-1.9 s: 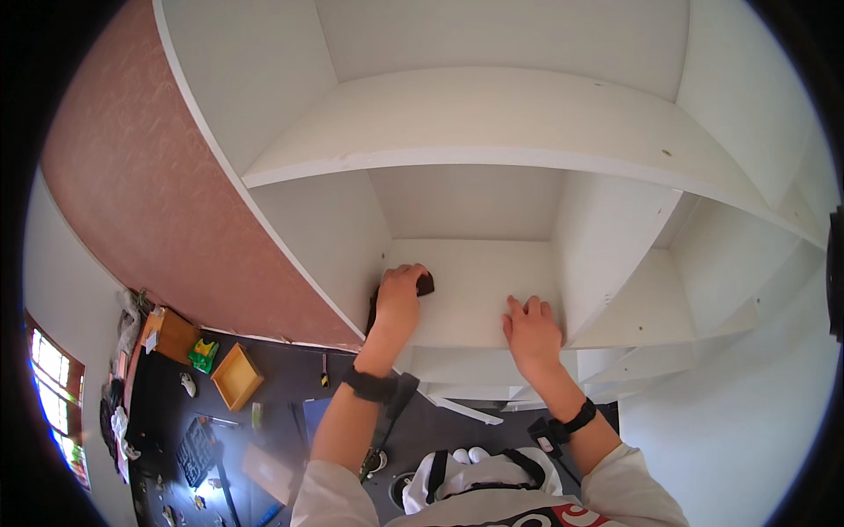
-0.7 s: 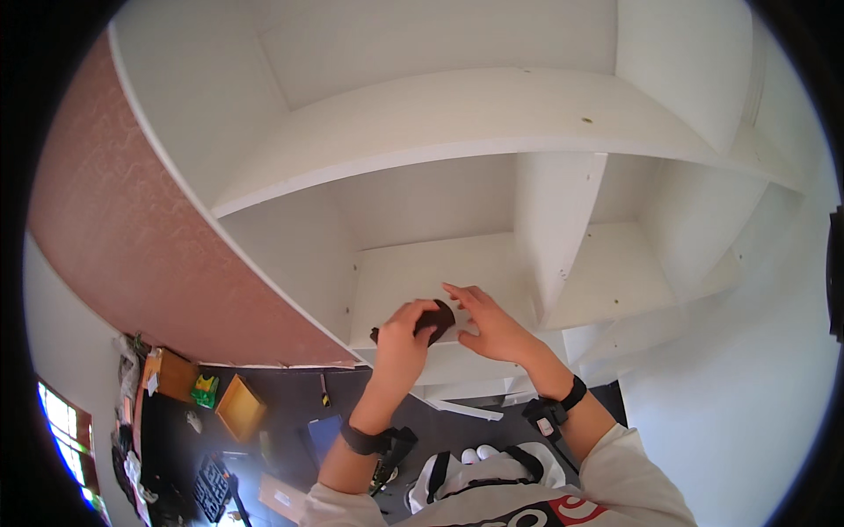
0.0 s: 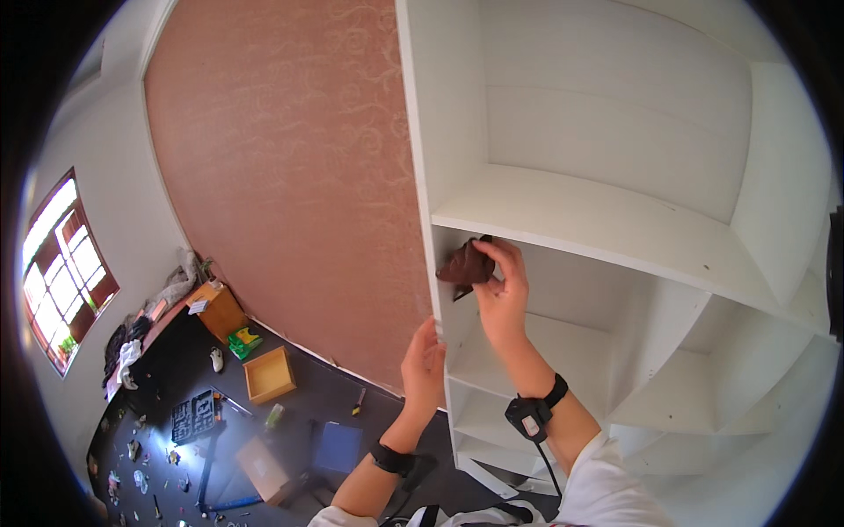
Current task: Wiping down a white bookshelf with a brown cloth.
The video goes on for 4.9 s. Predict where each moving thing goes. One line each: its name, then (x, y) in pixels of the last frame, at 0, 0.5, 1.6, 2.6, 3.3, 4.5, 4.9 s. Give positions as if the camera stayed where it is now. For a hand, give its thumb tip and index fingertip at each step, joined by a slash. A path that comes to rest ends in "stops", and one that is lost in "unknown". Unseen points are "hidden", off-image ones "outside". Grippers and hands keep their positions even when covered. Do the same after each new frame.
brown cloth: (464, 266) (457, 334) (481, 333) (475, 277) (465, 255) (577, 373) (617, 383)
left hand: (443, 347)/(432, 320) (438, 346)/(434, 326) (441, 367)/(444, 346) (441, 355)/(441, 336) (439, 352)/(438, 342) (572, 382)/(566, 360) (610, 396)/(614, 378)
right hand: (470, 277)/(476, 245) (469, 336)/(456, 320) (483, 336)/(479, 321) (476, 275)/(486, 258) (473, 232)/(484, 218) (582, 381)/(597, 368) (641, 382)/(657, 374)

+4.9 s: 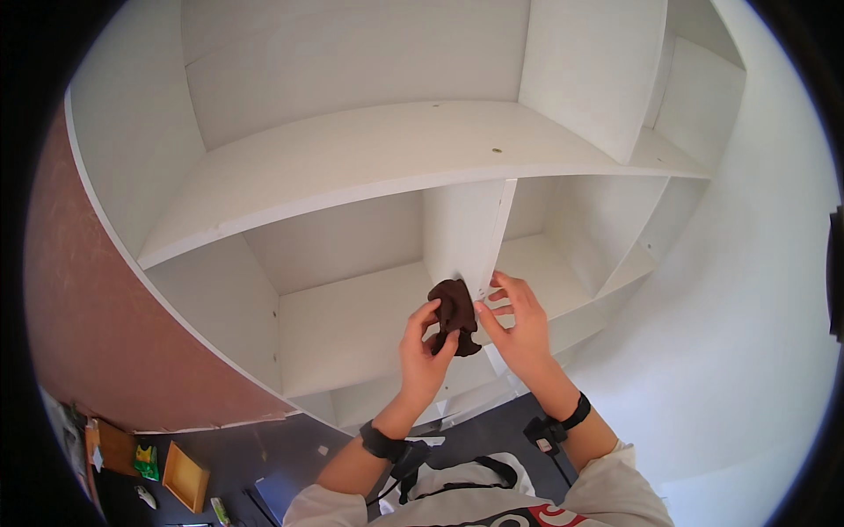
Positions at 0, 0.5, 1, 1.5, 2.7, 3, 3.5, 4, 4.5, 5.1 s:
brown cloth: (454, 314) (425, 249) (445, 270) (449, 235) (478, 222) (439, 206) (424, 264) (441, 308) (453, 364) (644, 257)
left hand: (454, 329)/(447, 311) (424, 255)/(418, 231) (443, 276)/(436, 249) (442, 254)/(441, 225) (459, 255)/(470, 232) (434, 200)/(431, 183) (422, 264)/(415, 248) (438, 314)/(430, 294) (455, 370)/(442, 351) (631, 282)/(636, 244)
right hand: (480, 302)/(494, 285) (469, 304)/(485, 298) (471, 306)/(486, 297) (465, 304)/(470, 277) (463, 306)/(471, 277) (463, 307)/(470, 277) (463, 308)/(469, 273) (461, 304)/(467, 271) (459, 320)/(472, 284) (639, 280)/(643, 240)

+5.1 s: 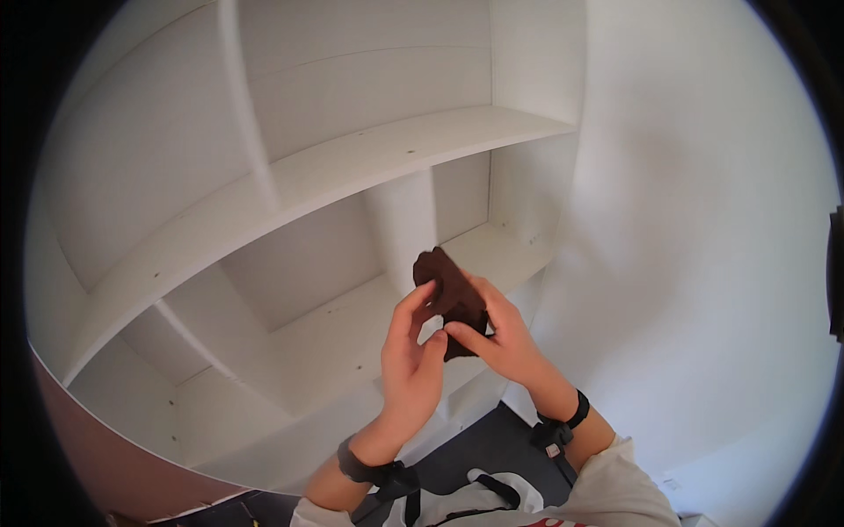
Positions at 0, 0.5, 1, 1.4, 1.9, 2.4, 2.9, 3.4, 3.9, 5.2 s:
brown cloth: (451, 296) (500, 152) (522, 146) (544, 145) (531, 145) (588, 128) (558, 112) (536, 115) (467, 114) hidden
left hand: (437, 334)/(428, 286) (446, 196)/(451, 162) (415, 178)/(416, 170) (396, 188)/(396, 180) (469, 168)/(476, 156) (572, 163)/(587, 142) (486, 148)/(506, 131) (456, 158)/(468, 121) (200, 329)/(228, 294) (128, 405)/(114, 399)
right hand: (450, 328)/(452, 272) (504, 163)/(515, 129) (530, 159)/(526, 134) (548, 150)/(551, 134) (545, 159)/(542, 130) (593, 145)/(600, 109) (570, 127)/(567, 101) (549, 132)/(542, 105) (499, 133)/(473, 96) unknown

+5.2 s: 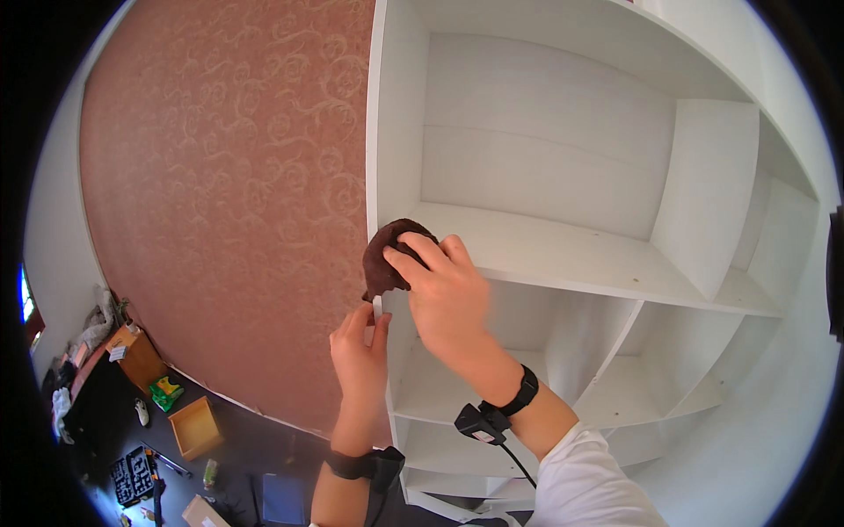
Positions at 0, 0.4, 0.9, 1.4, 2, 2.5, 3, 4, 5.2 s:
brown cloth: (393, 256) (376, 262) (379, 244) (393, 287) (483, 278) (619, 301) (602, 313) (604, 307) (578, 305)
left hand: (383, 318)/(375, 309) (374, 321)/(366, 312) (390, 343)/(384, 329) (398, 337)/(390, 323) (388, 339)/(379, 322) (325, 317)/(308, 290) (432, 347)/(438, 338) (408, 363)/(411, 356) (380, 299)/(384, 294)
right hand: (424, 279)/(397, 252) (396, 286)/(379, 260) (405, 256)/(383, 233) (408, 309)/(389, 284) (513, 298)/(498, 277) (628, 308)/(627, 298) (588, 337)/(610, 316) (581, 316)/(601, 291) (559, 302)/(575, 290)

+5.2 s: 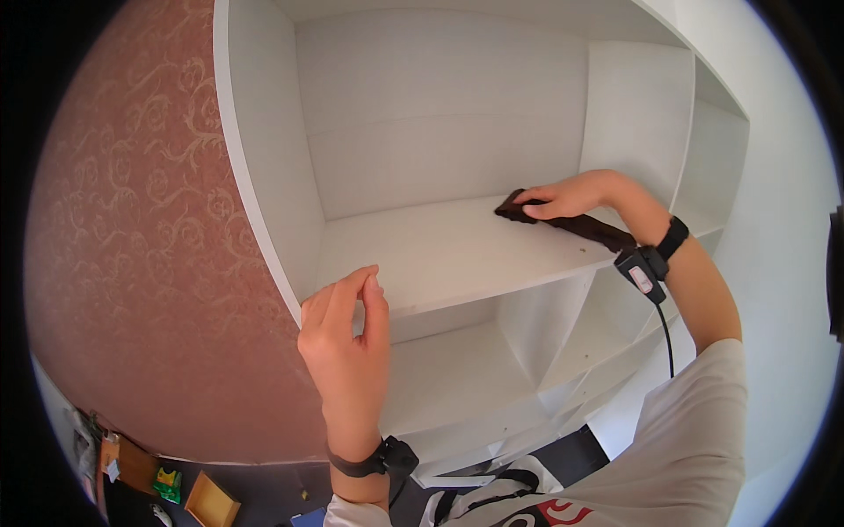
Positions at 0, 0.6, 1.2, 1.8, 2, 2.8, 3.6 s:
brown cloth: (535, 212) (488, 212) (466, 217) (425, 293) (434, 306) (671, 320) (710, 195)
left hand: (368, 286)/(370, 278) (320, 314)/(291, 294) (383, 345)/(358, 309) (408, 352)/(387, 324) (384, 341)/(370, 316) (611, 370)/(616, 361) (700, 214)/(706, 204)
right hand: (524, 214)/(520, 203) (477, 220)/(469, 203) (458, 231)/(444, 213) (446, 312)/(411, 290) (467, 322)/(423, 315) (678, 317)/(679, 310) (709, 203)/(712, 195)

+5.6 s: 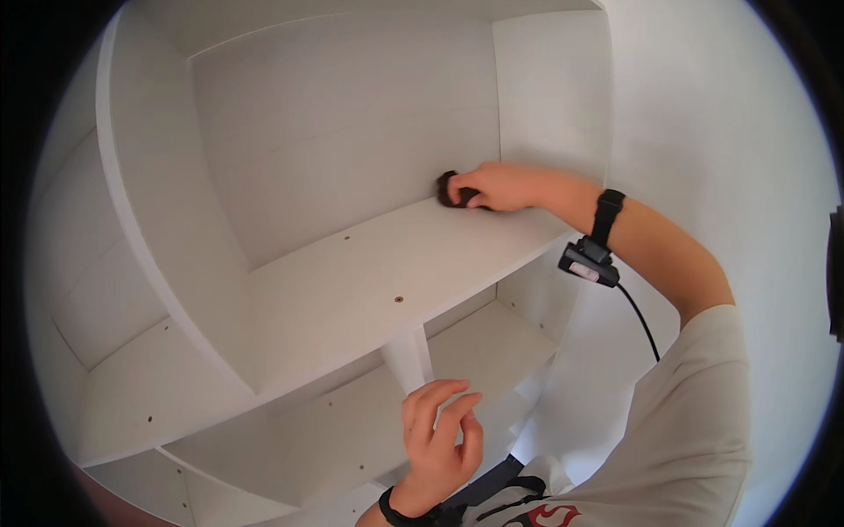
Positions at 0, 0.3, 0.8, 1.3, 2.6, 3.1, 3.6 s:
brown cloth: (455, 191) (414, 197) (489, 182) (333, 263) (239, 262) (276, 309) (459, 381)
left hand: (461, 415)/(473, 398) (493, 396)/(507, 381) (476, 398)/(486, 381) (481, 416)/(494, 403) (461, 489)/(467, 478) (449, 475)/(452, 463) (468, 427)/(460, 416)
right hand: (469, 209)/(458, 201) (431, 209)/(408, 197) (498, 196)/(482, 180) (364, 281)/(337, 275) (257, 269)/(234, 268) (332, 295)/(287, 319) (499, 372)/(471, 377)

